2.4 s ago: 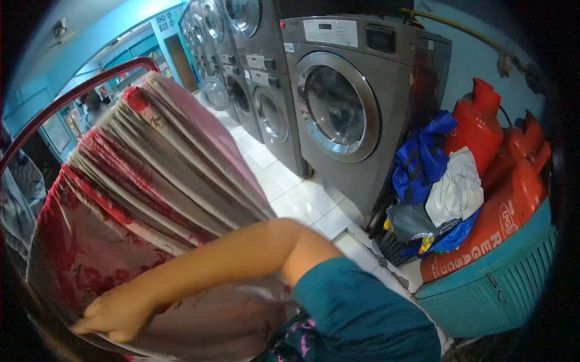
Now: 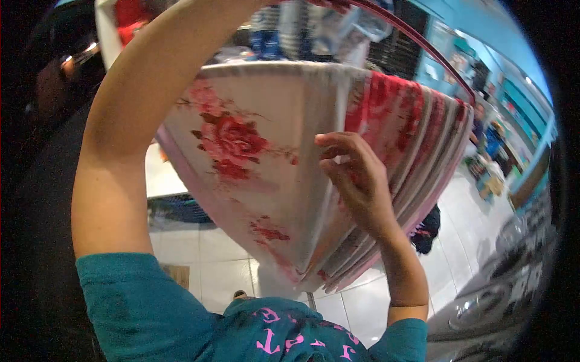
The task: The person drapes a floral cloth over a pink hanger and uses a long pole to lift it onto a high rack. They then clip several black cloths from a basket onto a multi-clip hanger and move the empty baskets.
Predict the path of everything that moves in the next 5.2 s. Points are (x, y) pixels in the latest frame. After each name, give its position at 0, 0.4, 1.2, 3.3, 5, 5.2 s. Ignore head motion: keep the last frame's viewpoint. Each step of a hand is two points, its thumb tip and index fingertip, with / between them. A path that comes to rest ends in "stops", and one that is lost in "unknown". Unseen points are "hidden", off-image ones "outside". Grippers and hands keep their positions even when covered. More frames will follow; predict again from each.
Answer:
pink floral cloth: (313, 172) (234, 223) (122, 214) (124, 208) (167, 99) (166, 98)
large pink hanger: (362, 7) outside outside hidden (158, 10) (157, 10)
long blue pole with green fork: hidden hidden hidden (292, 165) (285, 172) (275, 192)
left hand: outside/(349, 3) outside outside unknown
right hand: (324, 171)/(324, 141) (129, 196)/(133, 154) (87, 199)/(72, 166) (301, 125)/(306, 122) (279, 176)/(289, 172) (265, 205)/(275, 202)

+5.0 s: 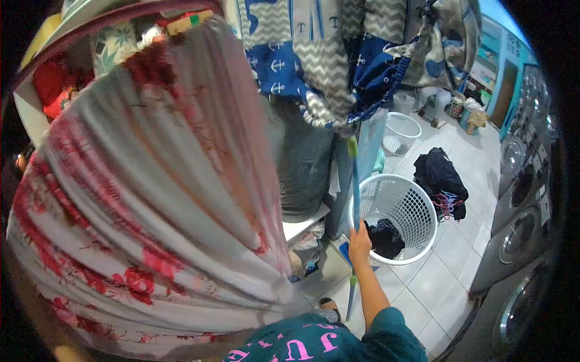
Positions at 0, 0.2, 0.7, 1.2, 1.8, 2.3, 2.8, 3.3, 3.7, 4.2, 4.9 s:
pink floral cloth: (159, 204) (162, 192) (189, 211) (213, 210) (218, 232) (204, 184) (191, 35) (208, 13) outside outside outside
large pink hanger: (82, 23) (78, 30) hidden outside hidden hidden hidden hidden hidden hidden hidden
long blue pole with green fork: (356, 222) (354, 249) (308, 227) (225, 198) (254, 191) (244, 145) (175, 76) (238, 11) outside outside outside
right hand: (352, 229)/(361, 220) (349, 268)/(358, 259) (313, 301)/(308, 282) (256, 273)/(245, 257) (278, 267)/(258, 249) (250, 212)/(244, 217) unknown

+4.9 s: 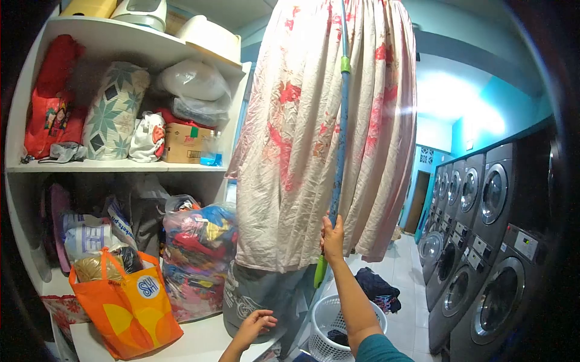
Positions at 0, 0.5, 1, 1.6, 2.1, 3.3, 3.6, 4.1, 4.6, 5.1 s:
pink floral cloth: (326, 136) (327, 139) (326, 200) (326, 147) (329, 144) (295, 237) stops
long blue pole with green fork: (343, 127) (342, 130) (332, 196) (342, 137) (344, 137) (341, 134) (333, 169) (280, 286) (241, 333) (298, 356)
left hand: (267, 316)/(270, 313) (267, 320)/(271, 317) (272, 323)/(275, 321) (278, 323)/(281, 321) (272, 328)/(275, 326) (270, 331)/(273, 329) (269, 333)/(272, 331) (289, 319)/(280, 305) (291, 299)/(274, 290) (276, 343)/(274, 346)
right hand: (325, 219)/(327, 215) (325, 219)/(326, 216) (321, 219)/(322, 217) (324, 220)/(326, 217) (325, 218)/(326, 214) (323, 218)/(323, 218) (317, 221)/(319, 219) (280, 342)/(284, 336) outside (352, 349)/(343, 357)

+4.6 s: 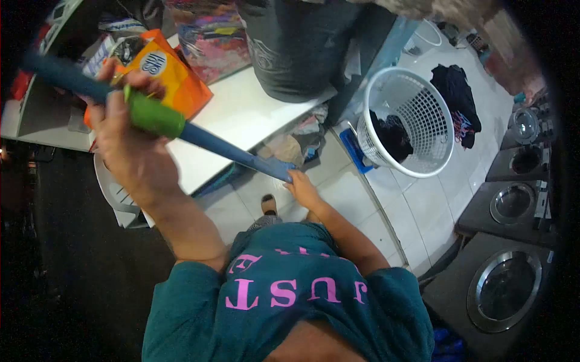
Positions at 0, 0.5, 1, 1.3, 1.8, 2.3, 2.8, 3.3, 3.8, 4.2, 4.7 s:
long blue pole with green fork: (168, 122) (243, 180) (187, 237) (162, 249) (121, 271) (108, 277) (129, 248) (311, 192) (464, 143) (483, 111) (444, 73)
white laundry basket with black cloths: (406, 122) (406, 122) (407, 125) (387, 149) (228, 180) (135, 175) (142, 179) stops
left hand: (111, 92)/(112, 65) (167, 164)/(174, 165) (131, 244)/(136, 245) (120, 255)/(127, 258) (102, 271)/(107, 273) (103, 272)/(105, 274) (128, 238)/(130, 241) (305, 167)/(304, 174) (471, 140)/(463, 139) (488, 123)/(485, 121) (452, 105)/(446, 106)
right hand: (286, 186)/(290, 172) (391, 167)/(379, 168) (400, 161)/(396, 159) (393, 213)/(396, 206) (272, 240)/(280, 223) (149, 199)/(154, 196) (261, 211)/(262, 208) (396, 281)/(395, 279) (419, 211)/(416, 207) (424, 232)/(422, 231) (476, 198)/(472, 199)

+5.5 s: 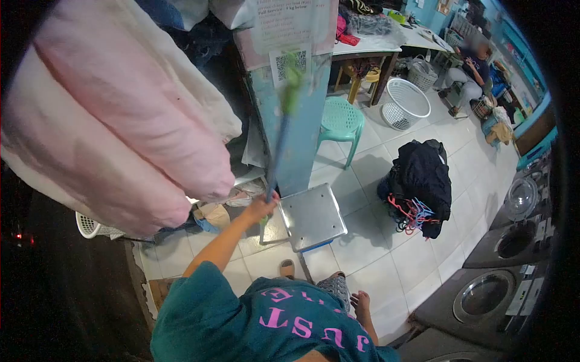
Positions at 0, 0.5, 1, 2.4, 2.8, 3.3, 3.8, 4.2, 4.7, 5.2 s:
long blue pole with green fork: (275, 172) (256, 156) (254, 168) hidden hidden hidden hidden hidden hidden hidden
bunch of pink and black hangers: hidden hidden hidden (365, 65) (365, 65) (365, 65) (372, 70) (377, 74) (383, 81) (351, 121)
left hand: (276, 202)/(275, 199) (268, 152)/(266, 153) (256, 149)/(255, 153) (331, 165)/(328, 167) (345, 110)/(341, 113) (358, 68)/(353, 68) (363, 71)/(360, 68) (373, 81)/(372, 84) (362, 89)/(359, 92) (375, 115)/(369, 118)
right hand: (359, 291)/(359, 290) (352, 277)/(351, 275) (359, 283)/(357, 284) (406, 123)/(403, 124) (391, 94)/(389, 105) (374, 63)/(378, 76) (363, 81)/(358, 81) (378, 82)/(379, 84) (402, 93)/(401, 93) (362, 98)/(357, 94)

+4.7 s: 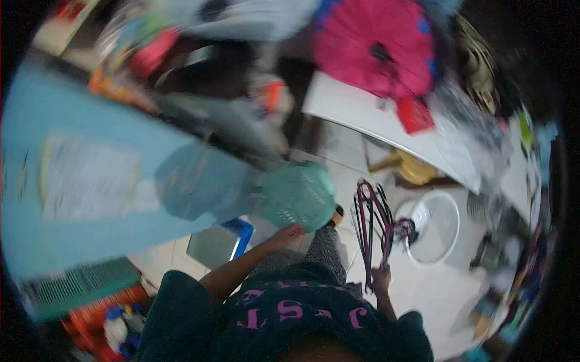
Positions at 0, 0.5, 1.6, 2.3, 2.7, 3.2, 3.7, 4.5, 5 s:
bunch of pink and black hangers: (379, 231) (209, 266) (130, 346) (110, 320) (89, 279) (76, 244) (69, 218) (55, 225) (51, 238)
left hand: (300, 235)/(303, 229) (221, 293)/(232, 281) (137, 342)/(141, 345) (117, 320)/(119, 317) (98, 284)/(101, 282) (84, 247)/(86, 246) (73, 220)/(73, 217) (58, 226)/(58, 226) (56, 236)/(56, 240)
right hand: (374, 270)/(379, 266) (244, 263)/(246, 254) (126, 341)/(121, 340) (107, 315)/(99, 314) (93, 286)/(91, 287) (77, 247)/(75, 249) (71, 212)/(70, 213) (56, 224)/(56, 224) (52, 239)/(52, 239)

